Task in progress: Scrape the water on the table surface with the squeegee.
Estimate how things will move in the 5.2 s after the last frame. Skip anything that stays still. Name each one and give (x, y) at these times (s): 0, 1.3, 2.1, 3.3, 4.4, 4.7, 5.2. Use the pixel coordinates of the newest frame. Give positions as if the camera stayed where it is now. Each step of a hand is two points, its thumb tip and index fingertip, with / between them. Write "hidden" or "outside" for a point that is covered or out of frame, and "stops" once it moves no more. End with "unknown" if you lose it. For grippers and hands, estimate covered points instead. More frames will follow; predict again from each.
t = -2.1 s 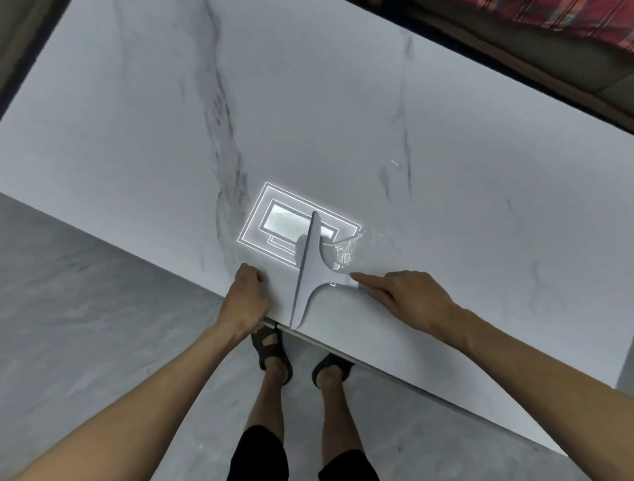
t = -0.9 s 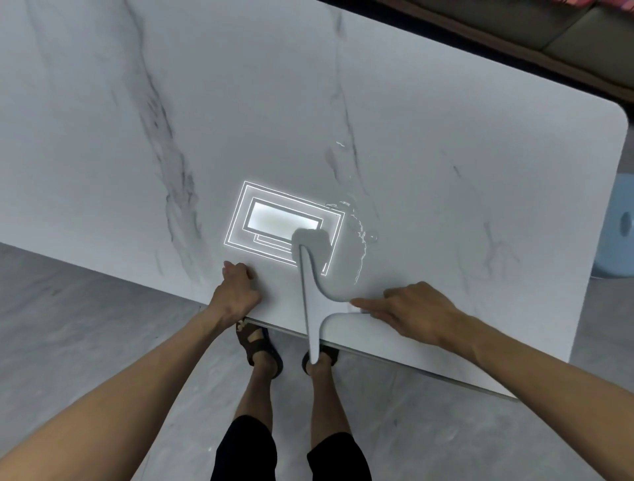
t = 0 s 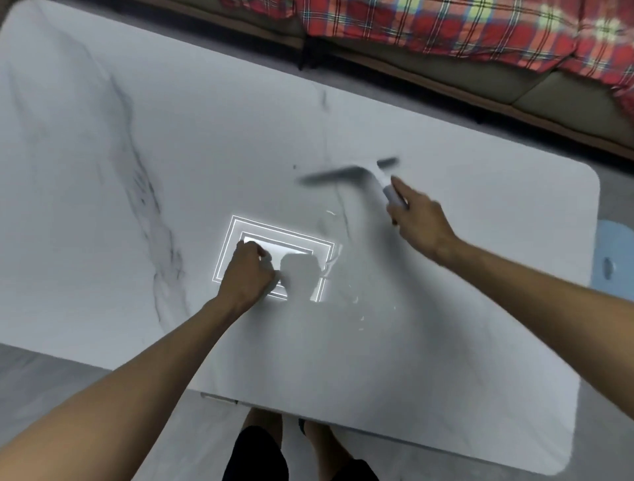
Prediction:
white squeegee: (369, 166) (414, 108) (379, 117) (374, 141) (444, 326) (317, 437) (370, 400)
left hand: (271, 259)/(265, 258) (286, 269)/(282, 253) (294, 252)/(282, 237) (304, 301)/(293, 283) (298, 365)/(303, 362) (268, 379)/(270, 375) (327, 419)/(329, 412)
right hand: (385, 192)/(382, 172) (417, 136)/(411, 132) (385, 147)/(386, 127) (391, 169)/(387, 147) (496, 365)/(477, 332) (380, 454)/(357, 430) (420, 406)/(399, 382)

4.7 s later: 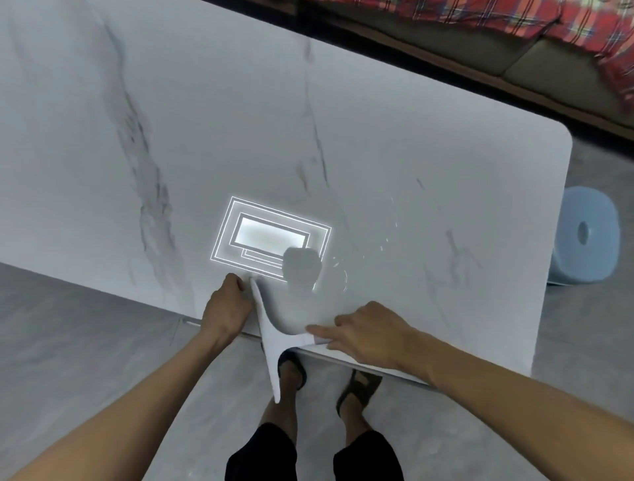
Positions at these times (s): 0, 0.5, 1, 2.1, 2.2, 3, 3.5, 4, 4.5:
white squeegee: (280, 341) (332, 315) (457, 307) (429, 364) (460, 355) (456, 93) (414, 88) (451, 92) (388, 130)
left hand: (241, 295)/(242, 292) (295, 336)/(297, 330) (333, 354)/(329, 341) (340, 369)/(340, 353) (343, 366)/(343, 352) (357, 227)/(355, 219) (349, 217)/(345, 205) (352, 211)/(347, 201) (345, 217)/(339, 208)
right hand: (337, 356)/(318, 338) (378, 320)/(361, 301) (505, 327)/(487, 305) (485, 371)/(463, 352) (513, 366)/(489, 345) (466, 123)/(457, 111) (441, 123)/(433, 106) (472, 116)/(465, 114) (424, 164)/(413, 141)

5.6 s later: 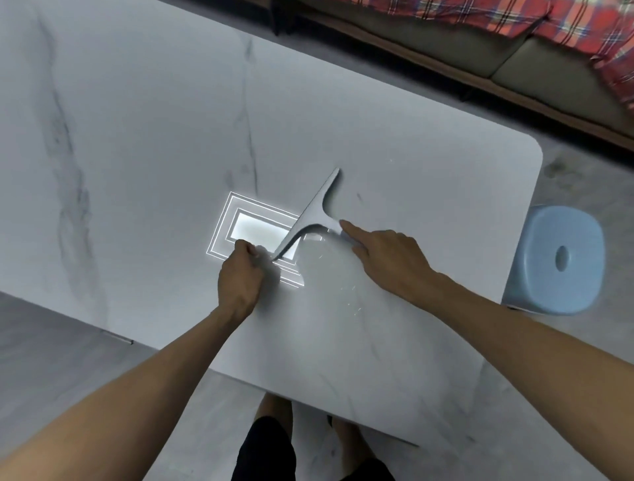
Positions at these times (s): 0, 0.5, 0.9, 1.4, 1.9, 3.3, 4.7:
white squeegee: (318, 216) (416, 221) (419, 95) (391, 148) (292, 178) (437, 216) (510, 192)
left hand: (253, 257)/(255, 254) (296, 264)/(301, 260) (286, 238)/(288, 244) (247, 238)/(256, 233) (221, 258)/(224, 256) (325, 252)/(332, 242) (348, 249)/(336, 238)
right hand: (359, 241)/(343, 215) (476, 245)/(459, 218) (421, 126)/(417, 119) (405, 181)/(406, 165) (326, 225)/(317, 195) (478, 251)/(471, 222) (499, 234)/(508, 215)

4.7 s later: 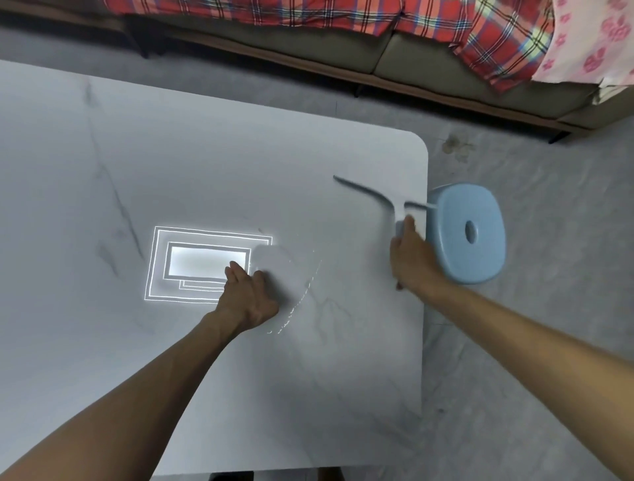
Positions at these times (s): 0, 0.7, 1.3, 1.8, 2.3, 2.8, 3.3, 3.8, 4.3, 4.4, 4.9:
white squeegee: (398, 200) (350, 185) (374, 288) (404, 342) outside (280, 372) (396, 381) (321, 466) outside outside (412, 442)
left hand: (258, 295)/(249, 279) (254, 304)/(251, 285) (251, 390)/(249, 371) (246, 433)/(245, 419) (171, 480)/(163, 469) (224, 452)/(222, 430) (254, 451)/(251, 429) (233, 469)/(231, 451) outside/(224, 477) outside/(240, 473) (313, 473)/(313, 455)
right hand: (398, 244)/(403, 221) (352, 224)/(360, 193) (414, 333)/(403, 297) (446, 389)/(428, 352) outside/(254, 464) (341, 386)/(331, 372) (446, 413)/(434, 395) outside/(361, 458) (318, 476)/(303, 465) (343, 469)/(327, 453) (474, 455)/(458, 436)

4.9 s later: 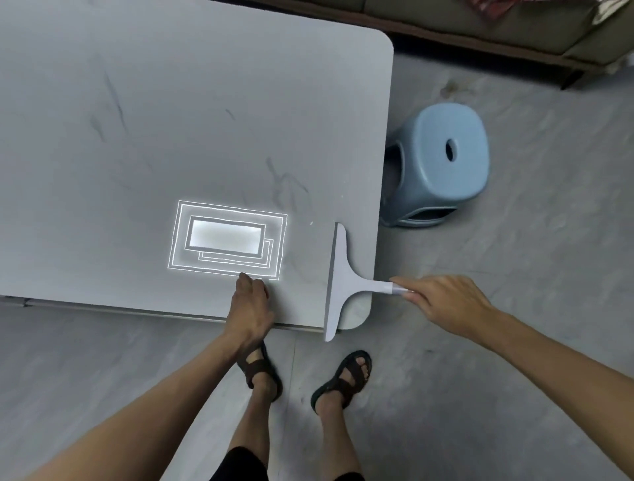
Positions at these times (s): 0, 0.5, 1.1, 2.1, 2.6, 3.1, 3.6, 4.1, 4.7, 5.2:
white squeegee: (350, 284) (394, 283) (386, 274) (314, 223) (425, 248) (414, 79) (366, 82) (395, 190) (403, 193) (381, 226)
left hand: (260, 312)/(261, 300) (277, 314)/(272, 300) (259, 301)/(260, 292) (241, 262)/(239, 260) (298, 276)/(288, 263) (316, 245)/(297, 231) (309, 248)/(299, 234) (316, 251)/(297, 233) (295, 284)/(294, 271) (286, 288)/(286, 275)
right hand: (406, 291)/(394, 280) (452, 289)/(436, 275) (444, 283)/(429, 271) (372, 230)/(359, 220) (478, 276)/(469, 262) (415, 98)/(414, 83) (386, 117)/(378, 90) (436, 240)/(423, 208) (449, 221)/(426, 192) (429, 258)/(406, 231)

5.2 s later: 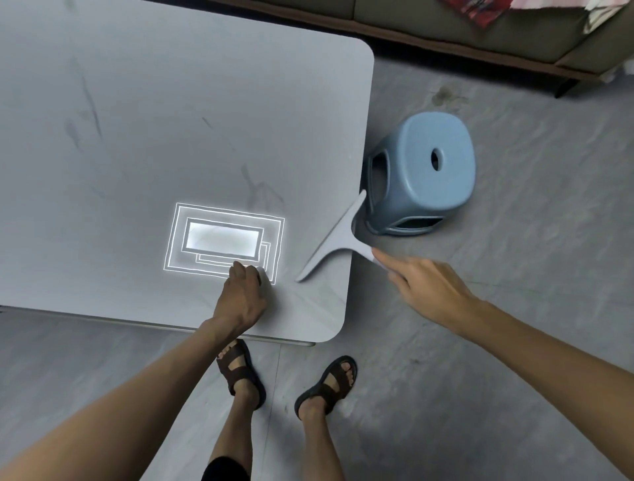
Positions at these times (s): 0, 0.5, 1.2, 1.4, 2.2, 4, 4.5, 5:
white squeegee: (346, 238) (351, 292) (395, 279) (400, 221) (336, 88) (274, 250) (371, 296) (359, 244)
left hand: (253, 298)/(255, 285) (254, 316)/(253, 305) (272, 337)/(272, 326) (281, 324)/(280, 314) (303, 306)/(292, 295) (292, 381)/(282, 374) (314, 370)/(307, 364) (329, 358)/(324, 351)
right hand: (393, 272)/(371, 244) (400, 310)/(373, 292) (439, 290)/(416, 275) (431, 238)/(427, 228) (339, 115)/(339, 99) (303, 256)/(289, 254) (426, 289)/(393, 281) (392, 262)/(370, 240)

